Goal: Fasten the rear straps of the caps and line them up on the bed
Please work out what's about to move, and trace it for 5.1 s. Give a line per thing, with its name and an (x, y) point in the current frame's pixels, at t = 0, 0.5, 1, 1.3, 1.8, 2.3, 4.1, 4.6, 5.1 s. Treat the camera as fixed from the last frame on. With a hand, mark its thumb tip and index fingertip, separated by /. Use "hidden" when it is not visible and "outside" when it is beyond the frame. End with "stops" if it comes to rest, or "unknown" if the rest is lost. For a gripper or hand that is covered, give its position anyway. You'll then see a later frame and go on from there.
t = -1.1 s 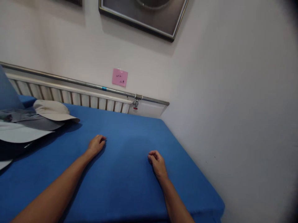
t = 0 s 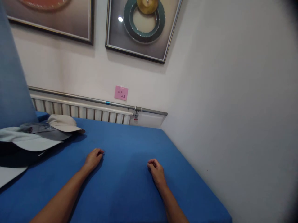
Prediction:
left hand: (101, 153)/(103, 153) (112, 144)/(110, 145) (118, 141)/(117, 143) (116, 144)/(118, 143) (117, 143)/(118, 144) (118, 143)/(118, 144) (106, 127)/(108, 138) (105, 127)/(107, 138) (75, 126)/(79, 127)
right hand: (148, 163)/(149, 164) (142, 155)/(142, 156) (141, 146)/(140, 146) (138, 142)/(137, 143) (136, 144)/(135, 144) (136, 144)/(135, 145) (147, 131)/(142, 140) (145, 131)/(141, 140) (140, 136)/(136, 142)

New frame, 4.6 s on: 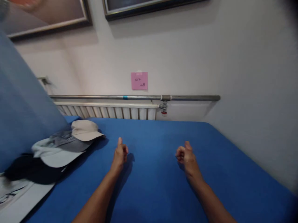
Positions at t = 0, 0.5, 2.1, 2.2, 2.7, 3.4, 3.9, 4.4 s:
beige baseball cap: (86, 131) (85, 130) (150, 161) (148, 162) (146, 162) (147, 166) (145, 163) (144, 169)
left hand: (119, 137)/(125, 151) (88, 137)/(94, 136) (126, 145)/(127, 139) (128, 144)/(129, 138) (151, 177)/(147, 174) (139, 171)/(140, 166) (139, 167)/(139, 163) (136, 171)/(136, 169)
right hand: (183, 140)/(177, 155) (173, 147)/(168, 156) (165, 166)/(161, 152) (163, 166)/(159, 156) (169, 170)/(168, 171) (169, 176)/(161, 167) (140, 200)/(137, 198) (141, 184)/(140, 188)

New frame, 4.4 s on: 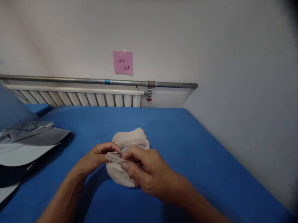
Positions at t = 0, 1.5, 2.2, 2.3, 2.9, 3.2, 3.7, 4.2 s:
beige baseball cap: (129, 152) (131, 160) (132, 162) stops
left hand: (120, 155)/(121, 154) (117, 154)/(113, 153) (117, 154)/(115, 152) (118, 154)/(115, 152) (121, 154)/(119, 152) (124, 154)/(122, 152) (125, 154)/(122, 153) (125, 159)/(122, 156)
right hand: (124, 167)/(123, 170) (134, 147)/(138, 149) (128, 155)/(131, 156) (128, 156)/(131, 157) (127, 156)/(131, 157) (128, 154)/(129, 154) (131, 156)/(130, 151) (134, 162)/(131, 156)

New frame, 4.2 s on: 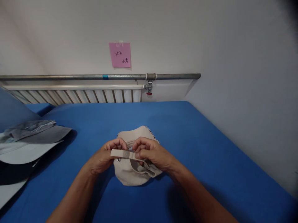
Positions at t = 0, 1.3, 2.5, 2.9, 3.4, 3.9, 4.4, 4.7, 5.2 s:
beige baseball cap: (137, 156) (139, 159) (141, 167) (139, 172) (139, 172) (139, 172) (140, 163) stops
left hand: (127, 153)/(125, 151) (121, 182)/(126, 182) (129, 200)/(135, 183) (103, 200)/(109, 180) (80, 202)/(86, 192) (105, 192)/(109, 177) (127, 147)/(128, 147) (123, 144)/(126, 147) (121, 148)/(125, 150)
right hand: (137, 156)/(133, 150) (143, 166)/(144, 172) (201, 186)/(194, 178) (206, 219)/(197, 212) outside/(200, 218) outside/(199, 219) (203, 214)/(197, 212) (201, 213)/(196, 211) (195, 205)/(190, 206)

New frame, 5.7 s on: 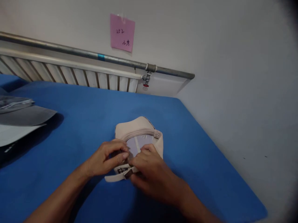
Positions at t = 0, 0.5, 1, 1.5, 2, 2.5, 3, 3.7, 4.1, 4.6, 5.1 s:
beige baseball cap: (139, 142) (138, 143) (138, 144) (139, 148) (141, 151) (140, 149) (137, 146) stops
left hand: (127, 154)/(128, 158) (129, 168)/(125, 167) (130, 162)/(126, 165) (133, 158)/(127, 161) (134, 158)/(128, 159) (133, 157)/(129, 157) (129, 150)/(126, 154) (129, 159)/(127, 161) (126, 147)/(117, 156) (126, 149)/(121, 149) (126, 150)/(120, 155)
right hand: (129, 175)/(133, 174) (135, 165)/(138, 168) (134, 162)/(138, 165) (141, 162)/(139, 157) (170, 169)/(167, 169) (158, 162)/(154, 162) (131, 152)/(129, 148) (131, 158)/(131, 152) (131, 155)/(131, 155) (131, 150)/(135, 151) (129, 152)/(131, 153)

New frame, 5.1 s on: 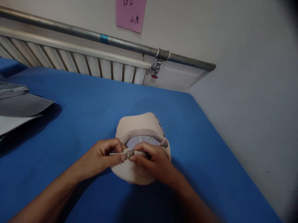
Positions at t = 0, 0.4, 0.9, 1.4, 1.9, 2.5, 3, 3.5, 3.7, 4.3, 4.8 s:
beige baseball cap: (141, 147) (141, 148) (141, 148) (140, 154) (139, 158) (140, 159) (140, 156) (139, 156) (139, 156) stops
left hand: (127, 155)/(119, 159) (126, 157)/(118, 162) (129, 156)/(121, 155) (126, 172)/(135, 171) (122, 165)/(135, 156) (118, 173)/(125, 160) (118, 169)/(122, 159) (122, 177)/(126, 174) (125, 172)/(128, 176) (124, 162)/(131, 155) (127, 164)/(128, 152)
right hand: (130, 157)/(132, 157) (129, 159)/(130, 158) (129, 156)/(131, 158) (140, 167)/(135, 169) (142, 154)/(140, 155) (127, 169)/(127, 161) (126, 176)/(119, 170) (125, 175)/(122, 176) (124, 173)/(124, 174) (130, 172)/(134, 173) (133, 166)/(138, 170)

